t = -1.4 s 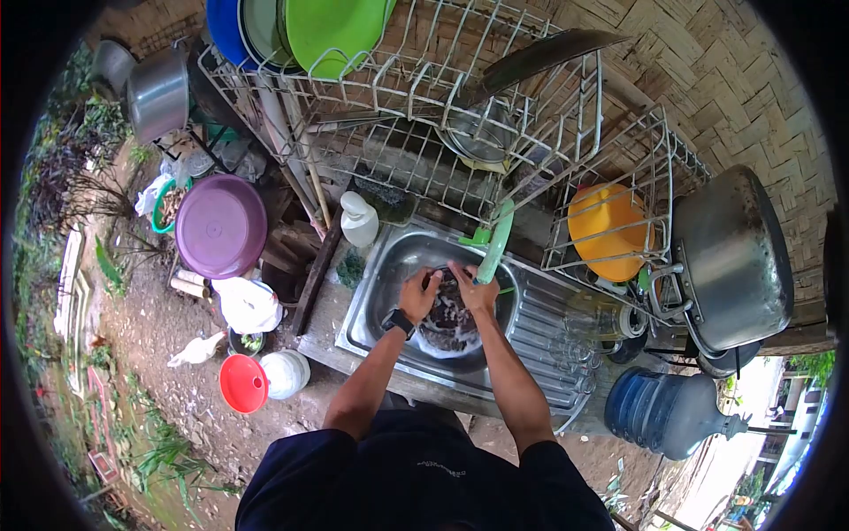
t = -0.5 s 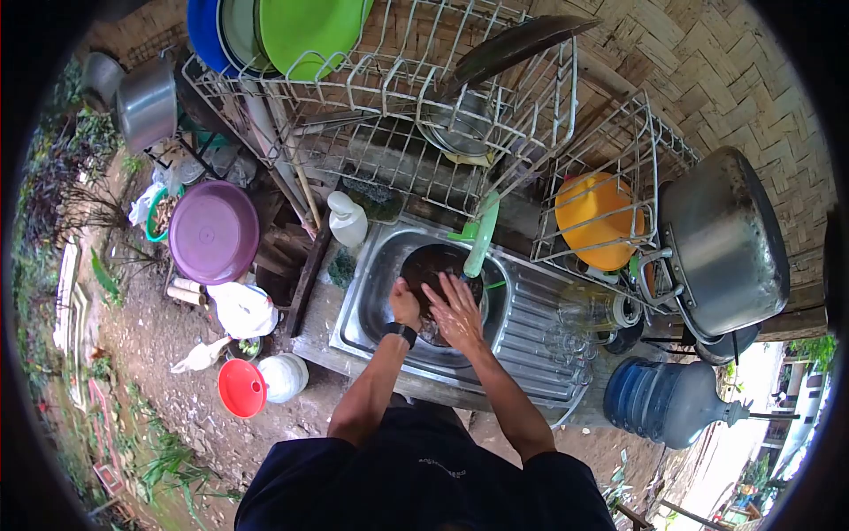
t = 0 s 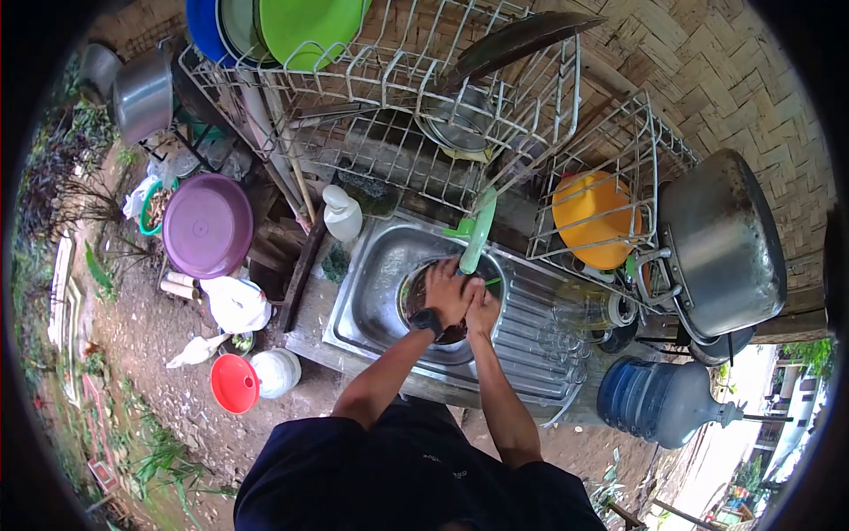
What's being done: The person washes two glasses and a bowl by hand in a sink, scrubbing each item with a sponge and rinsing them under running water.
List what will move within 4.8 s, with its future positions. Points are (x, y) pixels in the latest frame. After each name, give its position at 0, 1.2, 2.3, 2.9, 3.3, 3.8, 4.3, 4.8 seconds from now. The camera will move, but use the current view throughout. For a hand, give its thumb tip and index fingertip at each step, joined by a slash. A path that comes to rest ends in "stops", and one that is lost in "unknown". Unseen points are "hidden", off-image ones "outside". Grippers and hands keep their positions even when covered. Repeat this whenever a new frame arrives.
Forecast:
brown glass dish: (448, 295) (452, 281) (426, 278) (452, 309) (498, 351) (515, 370) (507, 369) (507, 369)
left hand: (466, 280)/(461, 264) (408, 269)/(432, 272) (398, 290)/(401, 285) (419, 301)/(415, 284) (475, 332)/(473, 320) (492, 363)/(489, 349) (469, 349)/(468, 337) (403, 309)/(404, 303)
right hand: (480, 282)/(473, 291) (420, 297)/(418, 269) (441, 255)/(451, 255) (483, 324)/(486, 314) (524, 363)/(526, 358) (532, 373)/(543, 373) (516, 349)/(526, 344) (451, 241)/(451, 229)

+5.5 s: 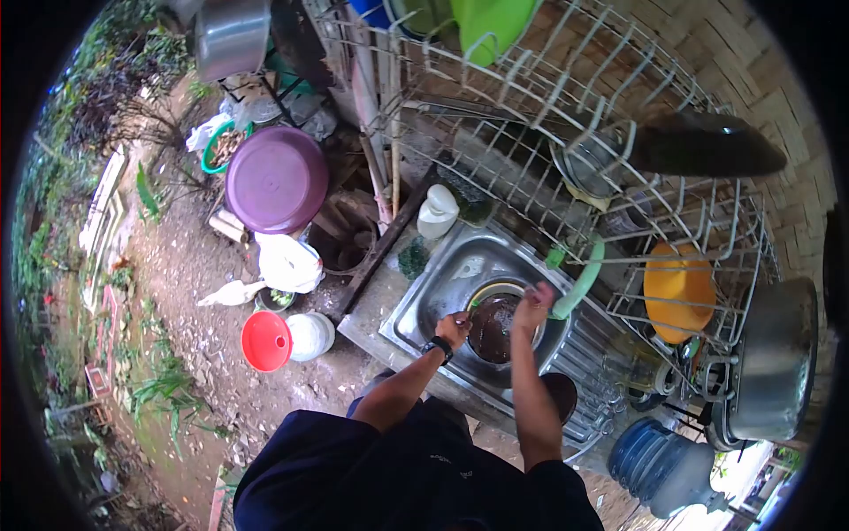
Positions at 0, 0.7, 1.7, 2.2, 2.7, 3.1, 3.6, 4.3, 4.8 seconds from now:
brown glass dish: (496, 329) (504, 322) (499, 328) (494, 322) (483, 315) (496, 325) (500, 323) (482, 324) (488, 343)
dark green scouring pad: (413, 258) (476, 284) (495, 307) (469, 314) (457, 336) (469, 301) (472, 307) (484, 360) (514, 312)
left hand: (470, 323)/(468, 314) (473, 315)/(465, 307) (468, 313)/(470, 306) (449, 298)/(461, 306) (444, 288)/(450, 293) (454, 295)/(454, 309) (455, 294)/(455, 314) (452, 282)/(465, 290) (471, 310)/(463, 322)
right hand: (524, 285)/(534, 281) (470, 291)/(479, 279) (483, 324)/(496, 303) (466, 335)/(469, 306) (454, 348)/(453, 319) (463, 326)/(474, 294) (468, 336)/(474, 306) (482, 370)/(482, 355) (513, 310)/(518, 306)

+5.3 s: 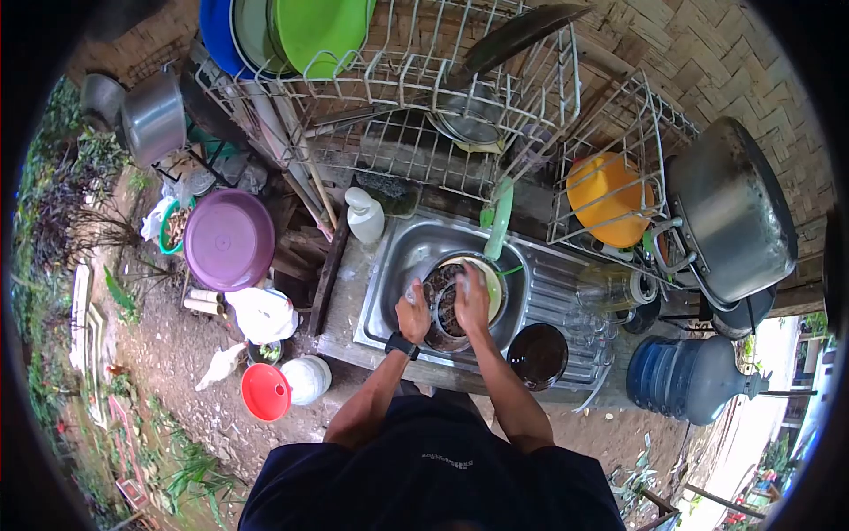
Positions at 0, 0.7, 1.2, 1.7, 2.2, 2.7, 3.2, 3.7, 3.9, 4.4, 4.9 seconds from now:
brown glass dish: (448, 305) (450, 288) (442, 291) (445, 305) (453, 320) (421, 312) (423, 315) (456, 294) (455, 289) (465, 287) (487, 288)
dark green scouring pad: (466, 281) (429, 279) (492, 285) (463, 302) (443, 279) (388, 281) (368, 271) stops
left hand: (420, 281)/(422, 298) (408, 272)/(425, 280) (388, 279)/(402, 279) (419, 297)/(432, 295) (406, 297)/(421, 296) (381, 310)/(390, 316) (401, 312)/(397, 319) (429, 296)/(425, 302) (430, 291)/(423, 297) (442, 271)/(427, 277) (479, 259)/(469, 249)
right hand: (456, 285)/(460, 266) (424, 296)/(421, 273) (488, 280)/(493, 275) (451, 308)/(461, 295) (432, 306)/(430, 274) (379, 282)/(380, 276) (447, 251)/(456, 238) (472, 253)/(470, 224) (462, 258)/(461, 240) (486, 270)/(489, 267) (509, 279)/(512, 277)

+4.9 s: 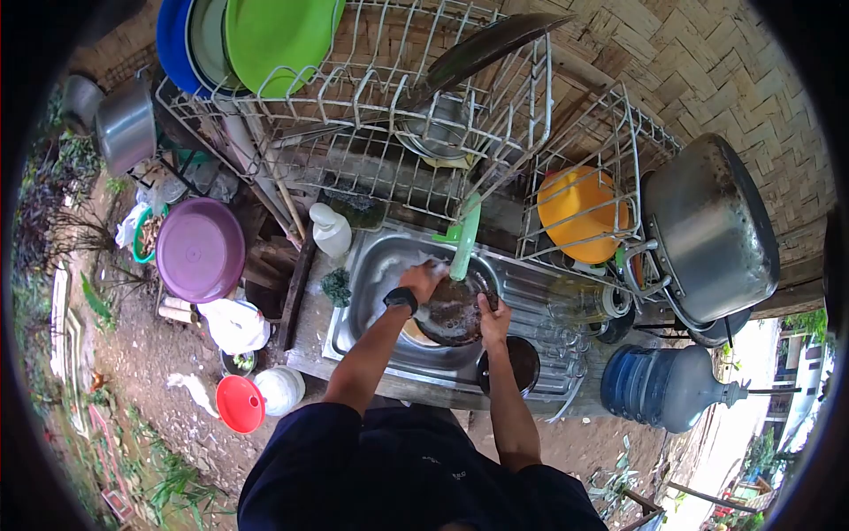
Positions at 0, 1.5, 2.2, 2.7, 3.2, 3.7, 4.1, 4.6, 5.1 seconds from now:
brown glass dish: (455, 304) (437, 299) (429, 286) (428, 284) (440, 289) (447, 296) (439, 294) (454, 302) (453, 284)
left hand: (447, 275)/(437, 263) (439, 272)/(434, 251) (401, 279)/(407, 283) (393, 273)/(409, 283) (403, 277)/(410, 284) (419, 268)/(422, 284) (401, 272)/(412, 292) (443, 269)/(432, 266) (407, 283)/(421, 286)
right hand: (478, 295)/(480, 292) (461, 288)/(472, 281) (419, 304)/(420, 280) (443, 271)/(454, 272) (480, 277)/(471, 275) (477, 274)/(484, 272) (431, 318)/(427, 292) (491, 279)/(480, 292) (502, 281)/(483, 284)

